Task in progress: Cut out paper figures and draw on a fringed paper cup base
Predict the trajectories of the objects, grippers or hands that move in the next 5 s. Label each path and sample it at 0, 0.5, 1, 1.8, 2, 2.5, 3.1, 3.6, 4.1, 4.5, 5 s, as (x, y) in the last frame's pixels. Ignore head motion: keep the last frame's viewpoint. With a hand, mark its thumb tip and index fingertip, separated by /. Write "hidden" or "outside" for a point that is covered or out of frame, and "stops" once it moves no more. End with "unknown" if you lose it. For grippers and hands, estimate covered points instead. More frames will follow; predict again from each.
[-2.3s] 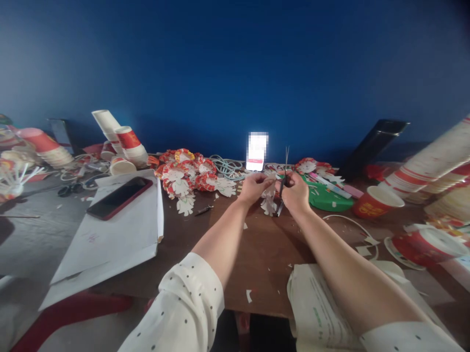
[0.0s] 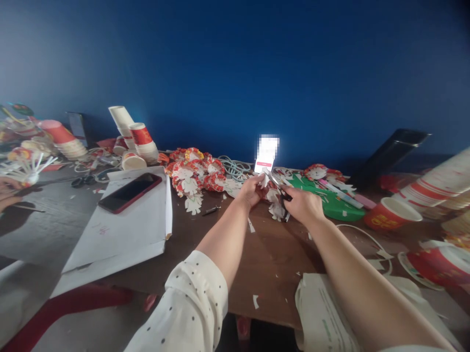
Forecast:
black-handled scissors: (281, 193) (284, 197) (282, 198) (286, 197) (286, 197) (285, 197) (284, 196) (284, 195) (275, 202) (270, 211) (268, 227)
white paper figure cutout: (265, 180) (261, 174) (260, 173) (270, 178) (271, 178) (270, 179) (270, 179) (270, 179) (244, 170) stops
left hand: (266, 173)/(265, 176) (263, 168)/(261, 172) (263, 167)/(262, 172) (274, 173)/(270, 178) (275, 173)/(270, 178) (274, 173)/(270, 178) (275, 174)/(271, 180) (275, 175)/(270, 180) (246, 165)/(244, 171) (242, 168)/(241, 174) (245, 170)/(244, 176)
right hand: (280, 196)/(279, 186) (271, 197)/(270, 193) (270, 199)/(268, 197) (271, 193)/(272, 195) (271, 192)/(273, 197) (271, 192)/(272, 197) (271, 191)/(274, 200) (272, 192)/(274, 199) (269, 211)/(276, 204) (276, 215)/(277, 211) (281, 230)/(278, 232)

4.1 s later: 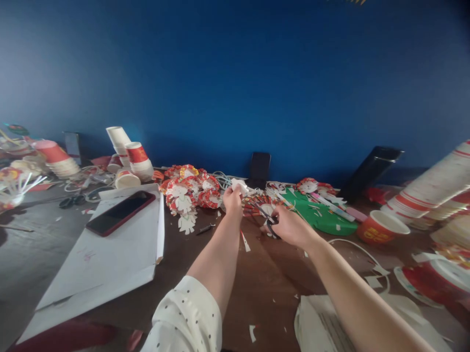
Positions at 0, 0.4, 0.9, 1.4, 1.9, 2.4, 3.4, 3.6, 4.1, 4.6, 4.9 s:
black-handled scissors: (270, 218) (265, 227) (264, 245) (260, 255) stops
white paper figure cutout: (239, 186) (236, 188) (238, 189) (242, 189) (246, 190) (250, 191) (260, 195) stops
right hand: (264, 228)/(271, 220) (272, 232)/(272, 227) (276, 248)/(274, 250) (270, 227)/(263, 230) (269, 181)/(263, 182) (267, 199)/(263, 200) (267, 195)/(264, 197) (267, 194)/(264, 194) (264, 195)/(266, 195) (267, 193)/(268, 196) (270, 196)/(268, 198)

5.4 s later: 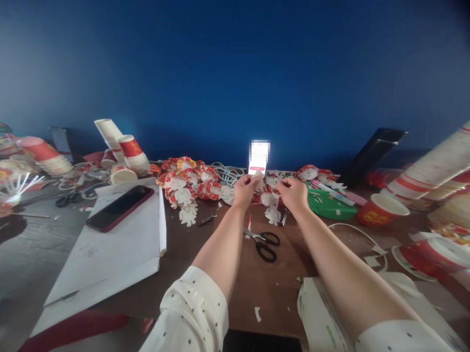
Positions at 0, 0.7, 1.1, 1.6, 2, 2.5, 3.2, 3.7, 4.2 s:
white paper figure cutout: (258, 180) (256, 182) (258, 182) (272, 190) (272, 189) (272, 189) (274, 185) (267, 182) (260, 177)
left hand: (261, 177)/(257, 182) (256, 176)/(255, 179) (262, 180)/(260, 181) (275, 190)/(270, 188) (275, 189)/(268, 189) (270, 187)/(266, 189) (273, 188)/(267, 191) (269, 185)/(264, 187) (265, 181)/(259, 185)
right hand: (276, 182)/(274, 185) (256, 195)/(259, 205) (275, 182)/(274, 181) (277, 184)/(277, 186) (277, 184)/(275, 187) (274, 187)/(274, 189) (276, 188)/(275, 186) (273, 189)/(275, 185) (278, 246)/(266, 238)

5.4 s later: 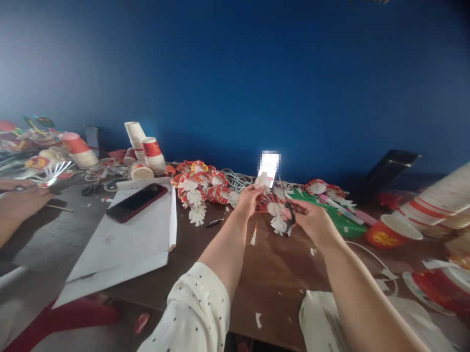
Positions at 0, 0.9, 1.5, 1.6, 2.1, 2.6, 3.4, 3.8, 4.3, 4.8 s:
white paper figure cutout: (262, 182) (266, 187) (268, 189) (268, 189) (270, 191) stops
left hand: (267, 185)/(263, 185) (274, 190)/(271, 190) (276, 192)/(273, 191) (276, 192)/(273, 191) (281, 194)/(275, 194) stops
right hand: (280, 209)/(280, 201) (278, 208)/(276, 208) stops

